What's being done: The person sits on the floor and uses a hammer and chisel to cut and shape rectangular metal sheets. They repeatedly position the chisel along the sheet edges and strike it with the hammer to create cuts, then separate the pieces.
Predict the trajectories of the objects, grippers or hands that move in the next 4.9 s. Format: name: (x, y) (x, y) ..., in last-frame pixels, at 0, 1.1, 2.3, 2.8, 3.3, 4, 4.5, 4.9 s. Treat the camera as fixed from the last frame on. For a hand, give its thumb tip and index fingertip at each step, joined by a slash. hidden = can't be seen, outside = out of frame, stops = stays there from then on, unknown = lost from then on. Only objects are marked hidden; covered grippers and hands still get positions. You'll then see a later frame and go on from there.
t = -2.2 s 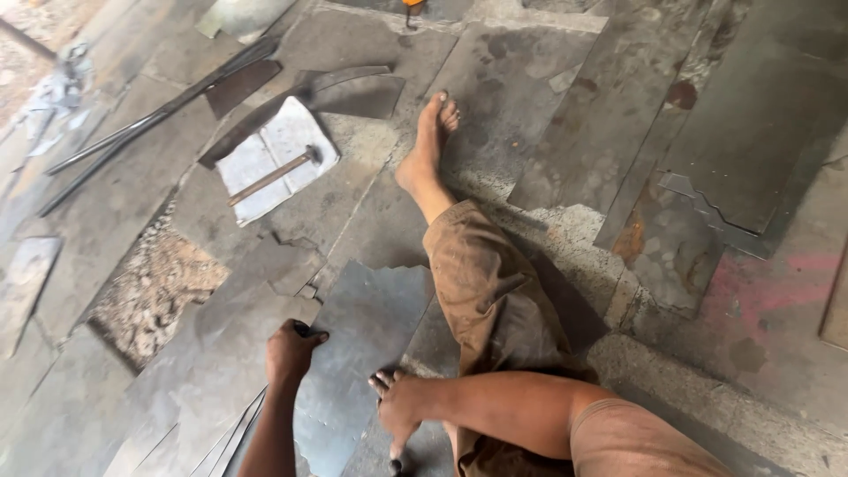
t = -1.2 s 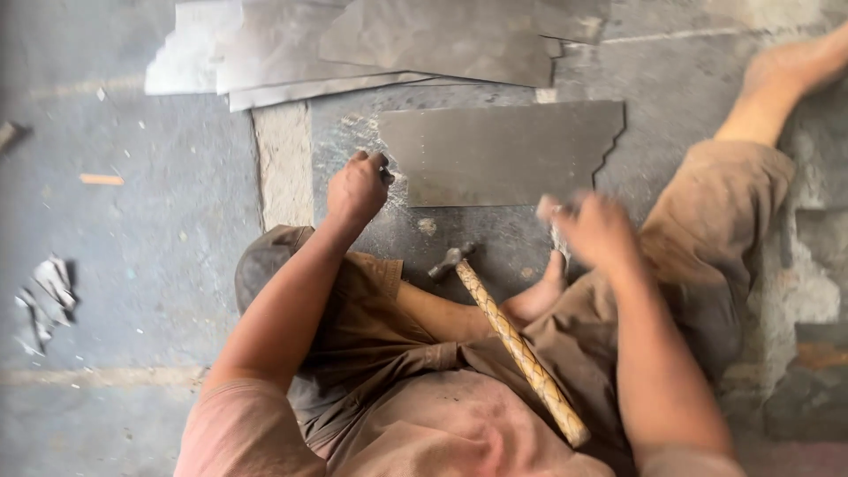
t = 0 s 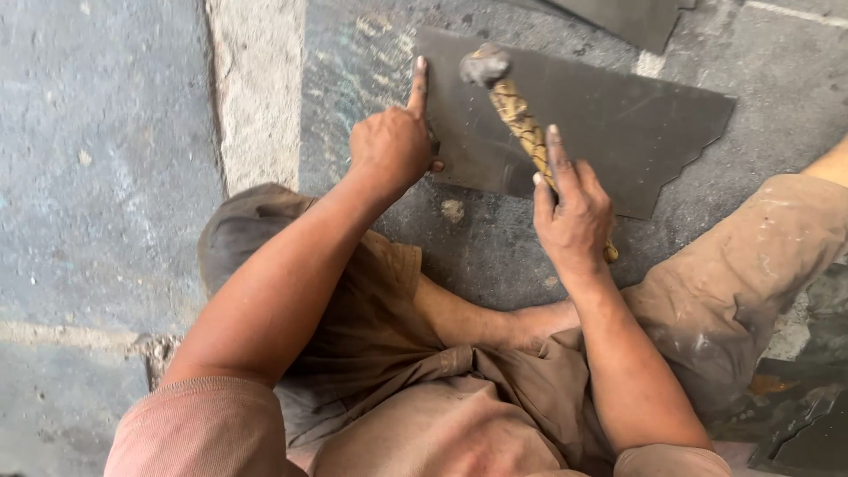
hammer with yellow patterned handle: (535, 143) (536, 168) (544, 200) (553, 224) (547, 226) (570, 202) (692, 203) (743, 309)
short dark steel chisel: (433, 143) (437, 147) (437, 146) (435, 142) (444, 80) (446, 93) stops
left hand: (433, 142)/(414, 64) (443, 156)/(414, 64) (445, 157)/(416, 63) (441, 149)/(425, 54) (465, 98)/(456, 75) (452, 100)/(447, 91) stops
right hand: (539, 178)/(552, 128) (543, 197)/(554, 149) (556, 223)/(555, 179) (552, 233)/(556, 202) (548, 242)/(551, 206) (568, 230)/(584, 203) (652, 239)/(650, 225) (749, 331)/(751, 272)

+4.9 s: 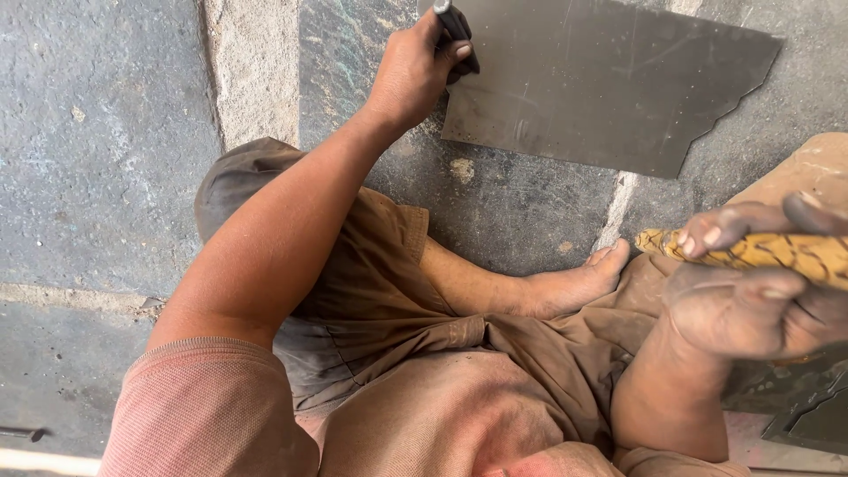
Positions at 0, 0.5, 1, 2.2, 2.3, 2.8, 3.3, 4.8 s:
dark metal sheet with jagged ends: (603, 80) (603, 80) (603, 80) (603, 80) (603, 80) (603, 80) (603, 80) (581, 63)
hammer with yellow patterned handle: (775, 254) (776, 275) (771, 276) (638, 106) (665, 114) (743, 216) (575, 127) (538, 283)
short dark steel chisel: (458, 34) (475, 36) (468, 32) (464, 13) (463, 12) (464, 10) (462, 13) outside
left hand: (464, 43)/(453, 33) (478, 51)/(473, 43) (474, 50)/(470, 35) (473, 30)/(462, 19) (472, 29)/(462, 16) (472, 29)/(465, 10) (467, 14)/(468, 2) (467, 20)/outside
right hand: (781, 277)/(787, 214) (817, 329)/(818, 237) (795, 322)/(802, 237) (608, 157)/(628, 140) (621, 162)/(636, 147) (729, 233)/(752, 178) (569, 183)/(592, 160) (800, 84)/(742, 111)

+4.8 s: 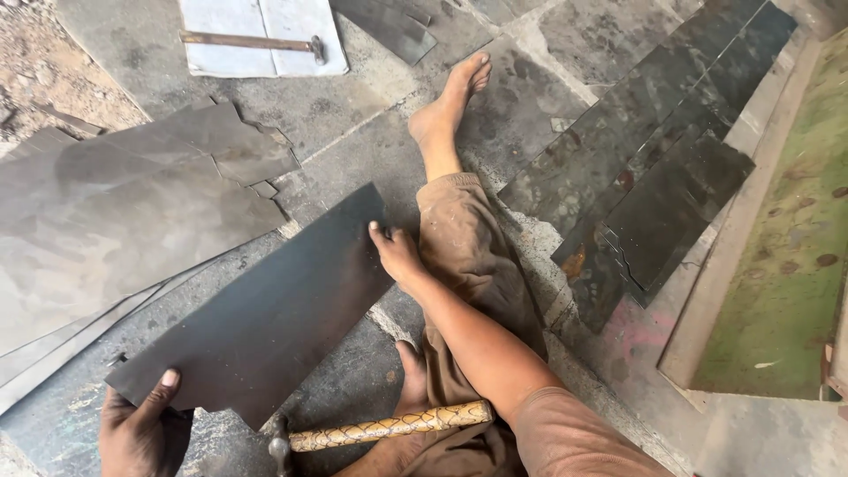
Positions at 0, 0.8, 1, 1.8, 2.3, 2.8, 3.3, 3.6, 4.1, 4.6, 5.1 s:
dark metal sheet with jagged ends: (265, 315) (245, 340) (190, 360) (159, 400) (168, 381) (168, 389) (174, 396) (182, 395) (175, 393) (180, 395) (165, 393)
hammer with yellow patterned handle: (382, 429) (382, 429) (382, 429) (324, 340) (304, 292) (313, 312) (321, 317) (328, 324) (346, 323) (352, 331) (347, 318)
short dark steel chisel: (122, 363) (34, 420) outside (343, 404) hidden hidden hidden hidden hidden hidden (331, 378)
left hand: (170, 377)/(153, 363) (107, 439)/(86, 431) outside (350, 400)/(345, 403) (346, 387)/(342, 384) (348, 385)/(344, 386) (358, 397)/(354, 397) (361, 400)/(356, 391) (358, 398)/(354, 398) (360, 397)/(355, 388) (338, 380)/(336, 391)
right hand: (369, 216)/(373, 238) (362, 232)/(367, 253) (317, 287)/(321, 288) (335, 356)/(308, 306) (329, 296)/(301, 272) (348, 317)/(308, 290) (352, 317)/(316, 294) (359, 319)/(322, 302) (368, 326)/(327, 310) (368, 330)/(331, 322) (362, 316)/(327, 300)

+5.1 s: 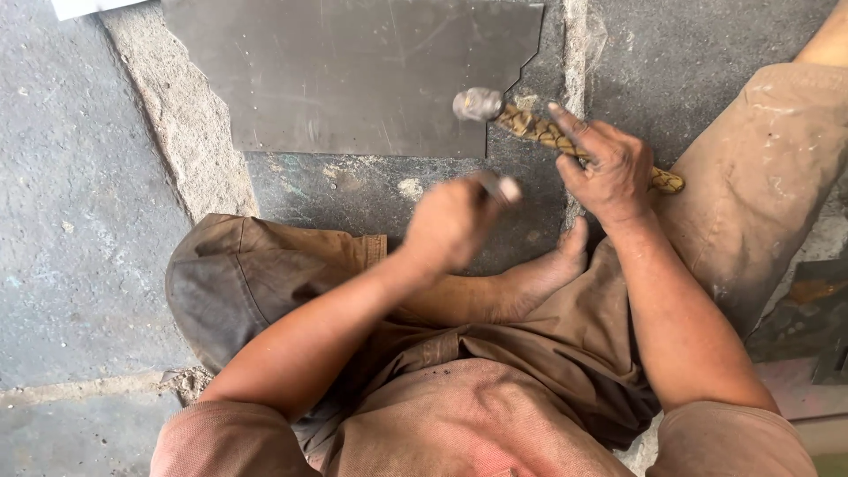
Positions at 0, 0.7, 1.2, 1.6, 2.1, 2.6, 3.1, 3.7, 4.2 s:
hammer with yellow patterned handle: (563, 140) (565, 144) (593, 77) (605, 87) (732, 167) (587, 118) (664, 89) (582, 128) (568, 111)
short dark steel chisel: (498, 187) (371, 73) (427, 80) (428, 83) (437, 82) (423, 62) (431, 64) (414, 58) (398, 53)
left hand: (507, 196)/(490, 200) (386, 77)/(372, 68) (443, 88)/(436, 68) (441, 88)/(433, 74) (450, 88)/(445, 74) (436, 71)/(428, 59) (446, 68)/(439, 55) (454, 77)/(444, 47) (408, 52)/(391, 39)
right hand: (565, 148)/(555, 101) (553, 148)/(545, 111) (587, 108)/(599, 61) (580, 118)/(603, 78) (678, 171)/(683, 160) (571, 136)/(599, 94) (622, 128)/(638, 110) (577, 150)/(585, 112) (548, 123)/(559, 79)

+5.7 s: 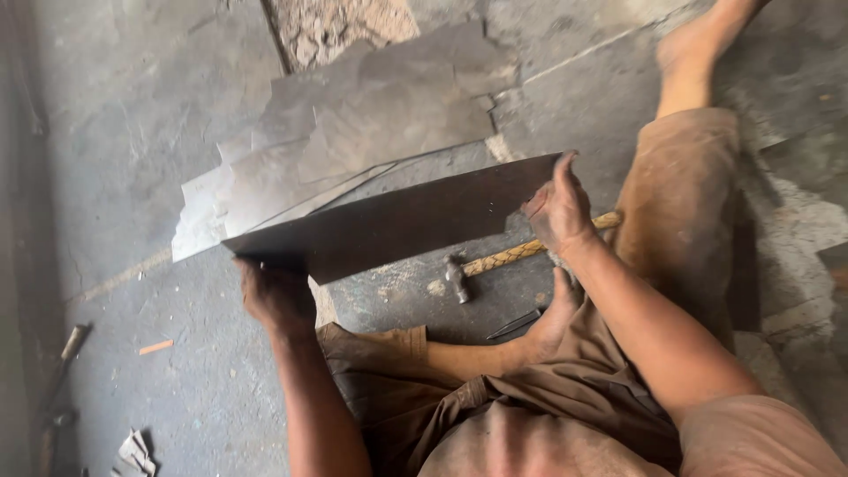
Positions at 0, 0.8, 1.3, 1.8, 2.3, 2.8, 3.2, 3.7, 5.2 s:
dark metal sheet with jagged ends: (404, 216) (417, 260) (726, 234) outside outside outside hidden hidden hidden
hammer with yellow patterned handle: (523, 250) (523, 250) (523, 250) (523, 250) (523, 250) (523, 250) (523, 250) (523, 250) (510, 184)
light grey metal sheet with jagged ends: (384, 130) (384, 130) (384, 130) (384, 130) (384, 130) (384, 130) (378, 125) (323, 156) (375, 250)
left hand: (232, 256)/(253, 226) (282, 267)/(303, 271) (358, 245)/(373, 248) (401, 255)/(413, 256) (403, 224)/(411, 224) (389, 194)/(387, 197) (369, 179)/(371, 185) (296, 181)/(279, 175) (423, 261)/(381, 223)
right hand: (575, 157)/(547, 181) (641, 265)/(630, 269) outside outside (790, 258)/(808, 258) (521, 166)/(530, 165) (465, 115)/(500, 109) (475, 138)/(466, 119) (524, 217)/(541, 199)

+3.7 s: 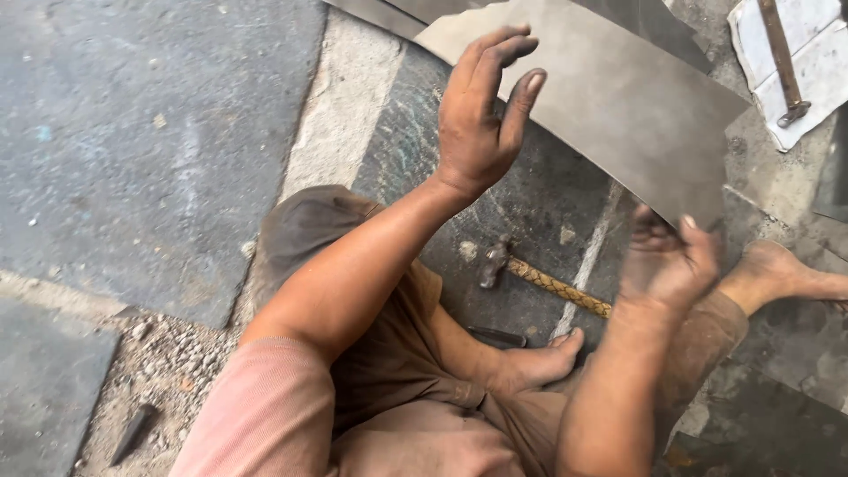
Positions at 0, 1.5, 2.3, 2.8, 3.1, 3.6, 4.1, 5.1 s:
hammer with yellow patterned handle: (546, 282) (644, 274) (592, 241) (580, 245) (577, 246) (585, 235) (573, 242) (578, 273)
light grey metal sheet with jagged ends: (610, 101) (429, 164) (453, 174) (452, 177) (452, 175) (455, 173) (455, 171) (453, 158)
left hand: (537, 75)/(528, 44) (463, 220)/(461, 146) (488, 241)/(498, 170) (486, 242)/(497, 173) (485, 243)/(495, 172) (484, 243)/(492, 171) (484, 242)/(491, 170) (485, 224)/(487, 155)
right hand: (681, 220)/(683, 190) (625, 307)/(641, 301) (579, 265)/(602, 248) (571, 266)/(594, 254) (566, 266)/(590, 253) (571, 249)/(596, 236) (565, 262)/(587, 250) (569, 295)/(591, 283)

